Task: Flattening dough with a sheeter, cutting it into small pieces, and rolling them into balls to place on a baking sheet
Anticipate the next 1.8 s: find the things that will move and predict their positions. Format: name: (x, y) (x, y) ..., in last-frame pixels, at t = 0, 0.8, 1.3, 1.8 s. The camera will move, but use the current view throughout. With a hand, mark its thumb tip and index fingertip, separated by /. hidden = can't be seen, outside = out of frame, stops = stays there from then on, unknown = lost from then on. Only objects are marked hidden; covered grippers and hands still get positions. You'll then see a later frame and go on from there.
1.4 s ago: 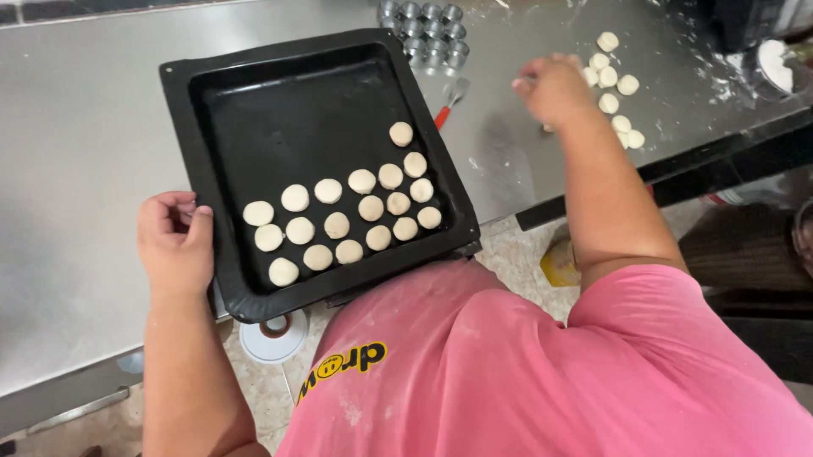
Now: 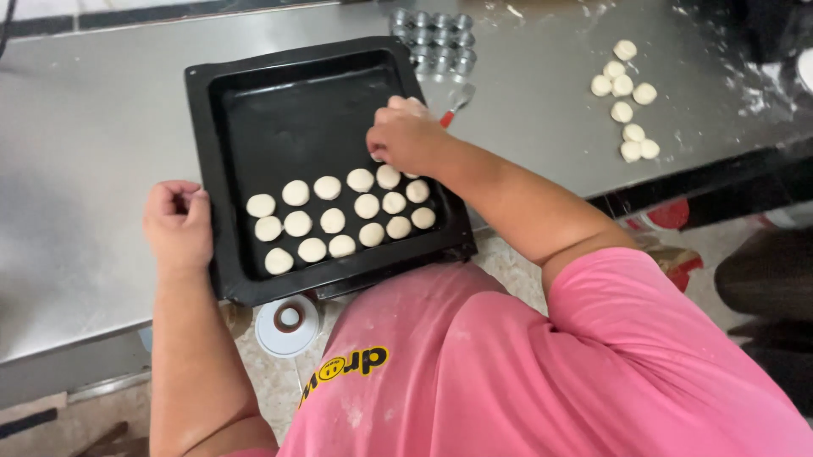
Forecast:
round dough piece: (644, 93) (644, 93) (650, 87) (647, 129)
round dough piece: (601, 85) (601, 85) (597, 74) (471, 93)
left hand: (196, 198)/(195, 192) (479, 82)/(478, 61) (596, 82)/(585, 73) (472, 105)/(462, 92)
right hand: (372, 148)/(376, 150) (665, 74)/(659, 77) (657, 94)/(665, 76) (652, 137)/(641, 129)

